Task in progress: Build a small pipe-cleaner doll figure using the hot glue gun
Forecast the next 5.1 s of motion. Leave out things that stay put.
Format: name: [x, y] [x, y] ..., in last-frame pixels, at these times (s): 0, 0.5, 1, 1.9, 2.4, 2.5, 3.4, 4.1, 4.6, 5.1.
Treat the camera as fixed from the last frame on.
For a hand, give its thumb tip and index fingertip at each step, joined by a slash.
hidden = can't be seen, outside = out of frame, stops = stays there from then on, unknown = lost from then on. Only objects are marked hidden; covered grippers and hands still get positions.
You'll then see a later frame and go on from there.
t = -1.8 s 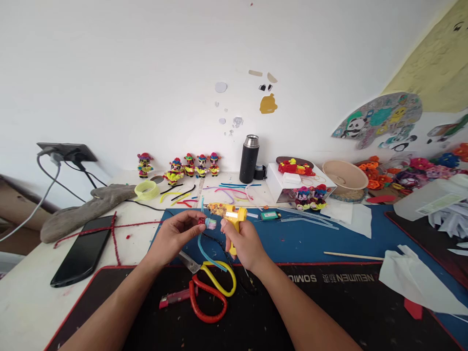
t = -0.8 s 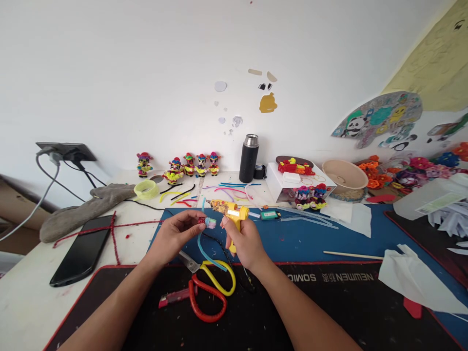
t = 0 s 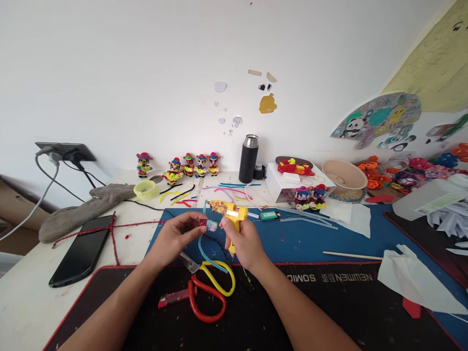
right hand: [219, 217]/[222, 236] [218, 218]/[221, 238] [219, 218]/[222, 238] [217, 221]/[225, 245] [218, 222]/[224, 243] [218, 222]/[223, 242] [219, 219]/[226, 241] [219, 218]/[227, 245] stops

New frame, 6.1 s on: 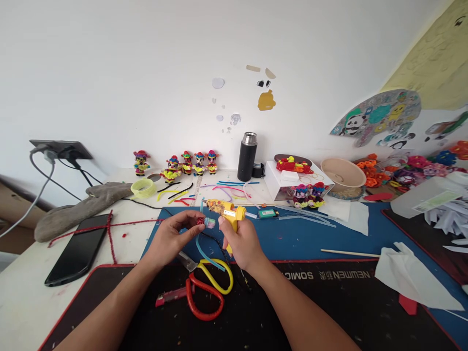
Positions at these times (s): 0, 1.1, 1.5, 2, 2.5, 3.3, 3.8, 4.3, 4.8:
yellow hot glue gun: [230, 213] [229, 214] [228, 214] [226, 216] [228, 214] [234, 211] [234, 214] [235, 212] [233, 224]
small unfinished pipe-cleaner doll: [208, 222] [207, 222] [206, 221] [204, 218] [204, 219] [197, 212] [191, 209] [192, 211] [195, 218]
long light blue pipe cleaner: [200, 249] [200, 248] [200, 248] [198, 245] [198, 245] [193, 237] [188, 236] [188, 237] [188, 255]
left hand: [206, 224]/[203, 219] [206, 224]/[203, 219] [205, 223]/[203, 218] [204, 221]/[200, 215] [204, 222]/[200, 215] [197, 214]/[194, 210] [189, 210]/[192, 205] [190, 212]/[193, 206] [190, 221]/[196, 212]
right hand: [218, 216]/[226, 246] [218, 217]/[225, 247] [217, 219]/[224, 248] [214, 221]/[223, 246] [216, 218]/[224, 246] [221, 213]/[222, 228] [221, 214]/[223, 224] [229, 205]/[225, 221] [230, 220]/[242, 239]

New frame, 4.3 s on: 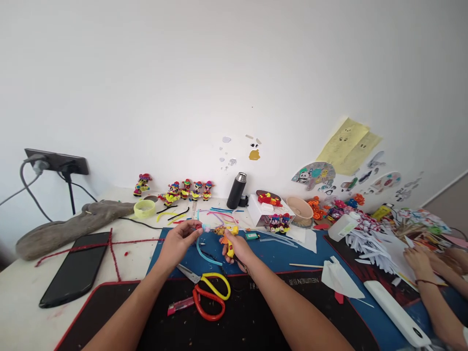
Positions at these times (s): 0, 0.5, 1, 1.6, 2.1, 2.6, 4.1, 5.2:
yellow hot glue gun: [229, 233] [228, 243] [232, 238] [236, 233] stops
small unfinished pipe-cleaner doll: [203, 228] [209, 233] [212, 240] [209, 238] [208, 237] [211, 240] [207, 227] [205, 226]
long light blue pipe cleaner: [199, 250] [203, 262] [203, 270] [199, 270] [199, 267] [198, 257] [221, 266] [221, 267]
left hand: [205, 228]/[201, 225] [209, 233]/[207, 229] [210, 240]/[212, 236] [207, 237]/[208, 234] [208, 235]/[208, 233] [211, 237]/[210, 237] [208, 227]/[202, 223] [206, 225]/[202, 225]
right hand: [225, 226]/[220, 241] [225, 239]/[235, 255] [216, 234]/[213, 241] [212, 233]/[209, 235] [210, 229]/[210, 232] [216, 231]/[213, 235] [215, 233]/[219, 239] [213, 234]/[217, 240]

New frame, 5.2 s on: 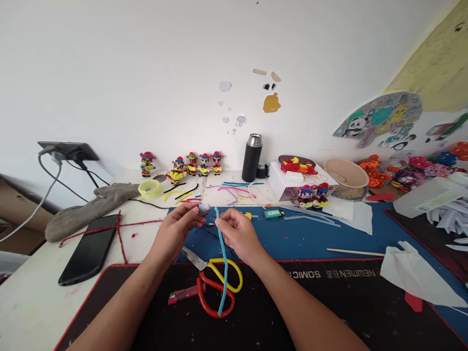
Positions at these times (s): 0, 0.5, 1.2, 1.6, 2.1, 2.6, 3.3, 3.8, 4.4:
small unfinished pipe-cleaner doll: [204, 208] [203, 205] [206, 210] [208, 212] [211, 212] [212, 214] [212, 215] stops
long light blue pipe cleaner: [225, 259] [226, 260] [226, 260] [227, 260] [229, 260] [230, 261] [231, 267] stops
left hand: [202, 207]/[203, 206] [201, 206]/[201, 206] [205, 209]/[206, 204] [205, 210]/[208, 206] [210, 216]/[210, 207] [213, 220]/[212, 211] [216, 221]/[212, 216] [215, 217]/[212, 216] [213, 216]/[210, 215]
right hand: [213, 219]/[221, 224] [212, 220]/[221, 226] [211, 224]/[219, 229] [212, 226]/[219, 231] [215, 225]/[220, 229] [216, 226]/[221, 230] [214, 229]/[219, 232] stops

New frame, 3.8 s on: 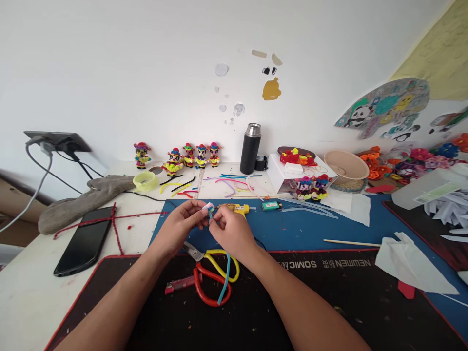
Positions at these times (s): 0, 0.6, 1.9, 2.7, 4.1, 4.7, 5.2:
long light blue pipe cleaner: [229, 258] [227, 259] [238, 255] [239, 255] [230, 256] [227, 259] [231, 256]
left hand: [211, 209]/[208, 208] [209, 208]/[206, 207] [206, 207]/[204, 211] [210, 208]/[206, 210] [209, 210]/[205, 210] [211, 211]/[207, 210] [212, 219]/[208, 206]
right hand: [211, 222]/[216, 224] [210, 222]/[213, 224] [205, 215]/[212, 222] [206, 216]/[215, 222] [209, 210]/[210, 212] [205, 216]/[211, 215] [212, 206]/[220, 210]

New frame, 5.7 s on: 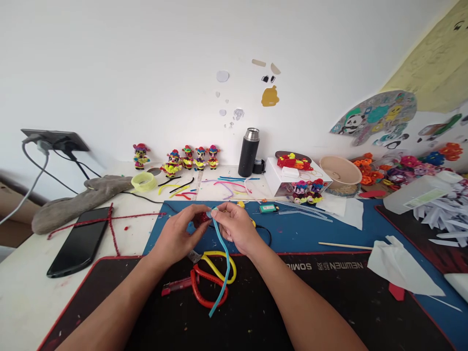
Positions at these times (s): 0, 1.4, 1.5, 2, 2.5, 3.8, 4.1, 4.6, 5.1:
long light blue pipe cleaner: [227, 258] [219, 254] [220, 254] [219, 250] [219, 249] [217, 249] [218, 248] [218, 244] [216, 244]
left hand: [209, 223]/[210, 212] [203, 213]/[202, 206] [205, 213]/[202, 206] [209, 210]/[203, 206] [208, 209]/[203, 206] [208, 211]/[204, 208] [207, 211]/[206, 211] [207, 211]/[205, 214] [206, 213]/[204, 218]
right hand: [208, 211]/[216, 214] [204, 216]/[208, 224] [203, 216]/[208, 224] [204, 216]/[209, 224] [204, 215]/[210, 222] [202, 217]/[209, 224] [202, 217]/[210, 224] [204, 215]/[210, 222] [204, 215]/[210, 215]

